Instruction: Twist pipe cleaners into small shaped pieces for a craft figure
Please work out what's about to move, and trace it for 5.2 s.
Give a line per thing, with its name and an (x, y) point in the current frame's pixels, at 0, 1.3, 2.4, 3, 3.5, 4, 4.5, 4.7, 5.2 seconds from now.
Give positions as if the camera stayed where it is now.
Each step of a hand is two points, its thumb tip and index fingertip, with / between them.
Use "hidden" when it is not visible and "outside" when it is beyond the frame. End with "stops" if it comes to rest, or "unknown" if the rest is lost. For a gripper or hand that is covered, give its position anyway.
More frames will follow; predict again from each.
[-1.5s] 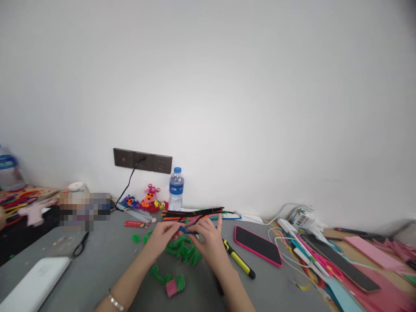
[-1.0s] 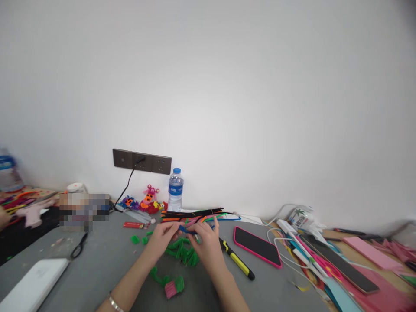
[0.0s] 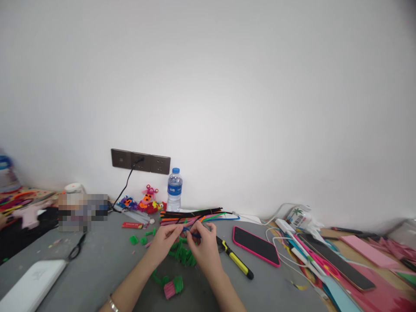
blue pipe cleaner piece: (186, 230) (183, 227) (182, 233) (182, 233) (184, 237) (175, 260) (175, 263) stops
left hand: (184, 226)/(186, 238) (180, 223)/(184, 227) (182, 224)/(186, 231) (181, 224)/(185, 231) (183, 227)/(186, 236) (179, 261)/(177, 269) (186, 231)/(182, 237) (187, 231)/(180, 238) (185, 227)/(179, 233)
right hand: (191, 232)/(191, 238) (191, 231)/(189, 233) (189, 236)/(187, 240) (188, 236)/(187, 239) (188, 239)/(189, 242) (191, 233)/(192, 236) (188, 233)/(187, 236) (187, 234)/(186, 237) (197, 222)/(200, 213)

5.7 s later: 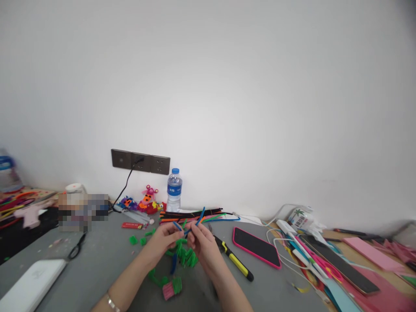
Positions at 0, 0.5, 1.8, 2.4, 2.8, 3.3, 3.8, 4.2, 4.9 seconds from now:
left hand: (185, 231)/(182, 234) (191, 250)/(188, 250) (189, 236)/(181, 243) (183, 230)/(182, 221) (182, 230)/(183, 223) (185, 232)/(184, 228) (186, 233)/(185, 232) (185, 232)/(184, 232) (182, 231)/(182, 232)
right hand: (194, 223)/(188, 227) (192, 224)/(184, 234) (196, 223)/(199, 229) (195, 223)/(194, 225) (194, 223)/(193, 226) (196, 222)/(195, 224) (197, 222)/(195, 223) (192, 227)/(192, 226) (193, 227)/(193, 229)

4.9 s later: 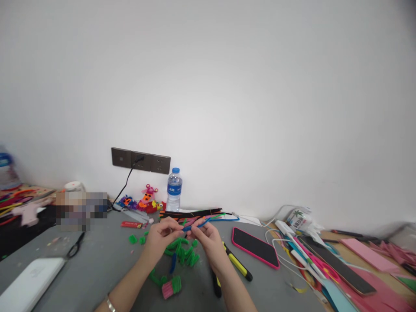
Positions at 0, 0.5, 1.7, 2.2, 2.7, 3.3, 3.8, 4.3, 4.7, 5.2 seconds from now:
blue pipe cleaner piece: (188, 228) (186, 227) (182, 227) (189, 232) (186, 241) (191, 234) (189, 232) (188, 229) (187, 233) (185, 235)
left hand: (182, 231)/(182, 231) (182, 228)/(182, 223) (180, 223)/(176, 225) (190, 236)/(179, 240) (191, 253)/(182, 253) (193, 239)/(194, 253) (187, 236)/(188, 252) (188, 231)/(186, 246) (189, 233)/(184, 249) (186, 234)/(176, 249)
right hand: (193, 226)/(193, 228) (191, 227)/(193, 231) (186, 229)/(188, 231) (192, 227)/(193, 231) (187, 237)/(188, 237) (193, 227)/(196, 227) (192, 227)/(195, 227) (192, 226)/(194, 228) (191, 230)/(193, 229) (192, 232)/(192, 231)

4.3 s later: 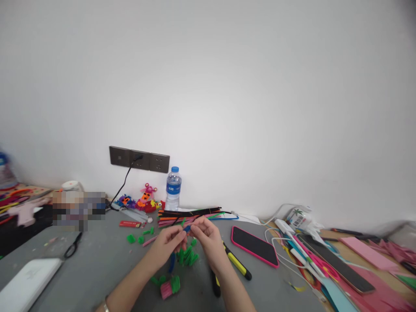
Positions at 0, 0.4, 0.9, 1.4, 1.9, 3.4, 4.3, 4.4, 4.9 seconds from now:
blue pipe cleaner piece: (187, 229) (186, 232) (184, 234) (186, 242) (185, 238) (183, 233) (185, 237) stops
left hand: (187, 230)/(185, 246) (188, 232)/(183, 249) (185, 233)/(175, 249) (188, 243)/(176, 257) (185, 243)/(175, 257) (183, 237)/(174, 252) (187, 238)/(176, 255) stops
right hand: (192, 226)/(193, 228) (190, 229)/(192, 229) (191, 231)/(191, 230) (188, 239)/(189, 240) (188, 235)/(188, 234) (185, 236)/(179, 231) (188, 234)/(187, 233) (188, 236)/(188, 237) (187, 241)/(186, 237)

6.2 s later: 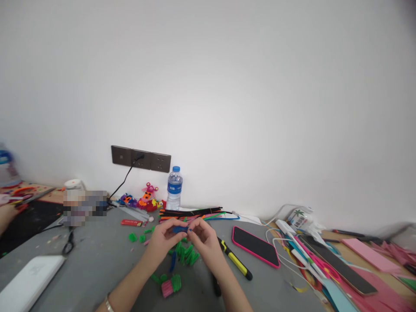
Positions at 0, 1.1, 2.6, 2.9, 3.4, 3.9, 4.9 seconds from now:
blue pipe cleaner piece: (180, 229) (181, 227) (188, 236) (185, 231) (179, 224) (178, 226) (183, 232)
left hand: (187, 232)/(187, 227) (186, 230)/(185, 224) (195, 244)/(196, 247) (192, 236)/(190, 241) (184, 226)/(178, 235) (185, 229)/(180, 238) (184, 232)/(183, 234)
right hand: (188, 230)/(190, 233) (189, 228)/(190, 235) (193, 238)/(195, 241) (192, 232)/(194, 231) (187, 231)/(183, 231) (186, 230)/(184, 230) (187, 232)/(187, 235)

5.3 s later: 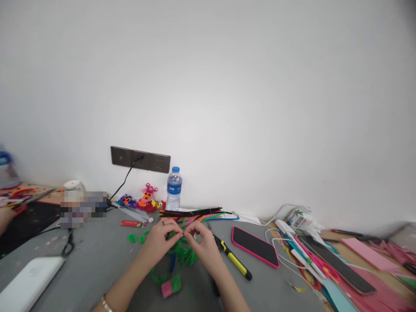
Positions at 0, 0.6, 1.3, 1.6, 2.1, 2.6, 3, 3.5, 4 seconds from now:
blue pipe cleaner piece: (182, 233) (184, 241) (185, 233) (185, 233) (185, 233) (183, 240) (186, 244) (189, 238) (186, 230)
left hand: (183, 233)/(184, 238) (188, 235)/(186, 242) (186, 232)/(186, 232) (184, 228)/(181, 226) (184, 229)/(180, 228) (183, 234)/(177, 232) (186, 241)/(182, 235) (194, 245)/(189, 246) (187, 236)/(185, 241)
right hand: (187, 233)/(186, 236) (186, 239)/(189, 239) (188, 235)/(188, 236) (188, 234)/(189, 236) (189, 235)/(190, 237) (187, 241)/(186, 245) (189, 248)/(190, 248) (192, 231)/(190, 228) (186, 231)/(188, 237)

